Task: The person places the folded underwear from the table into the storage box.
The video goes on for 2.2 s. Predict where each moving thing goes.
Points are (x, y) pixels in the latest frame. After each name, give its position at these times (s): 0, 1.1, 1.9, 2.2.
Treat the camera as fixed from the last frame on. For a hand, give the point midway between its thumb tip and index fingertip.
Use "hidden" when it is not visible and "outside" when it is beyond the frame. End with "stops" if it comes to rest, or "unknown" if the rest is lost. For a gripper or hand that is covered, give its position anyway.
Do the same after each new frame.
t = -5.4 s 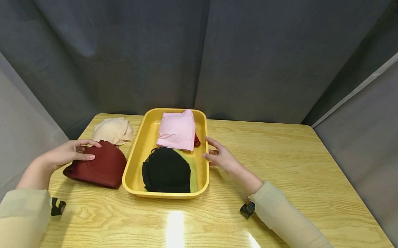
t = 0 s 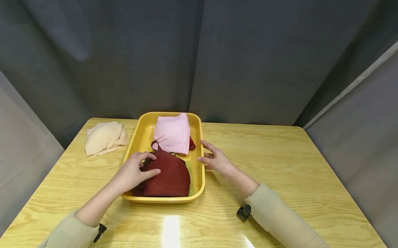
left hand: (164, 164) (136, 131) (119, 121) (115, 119)

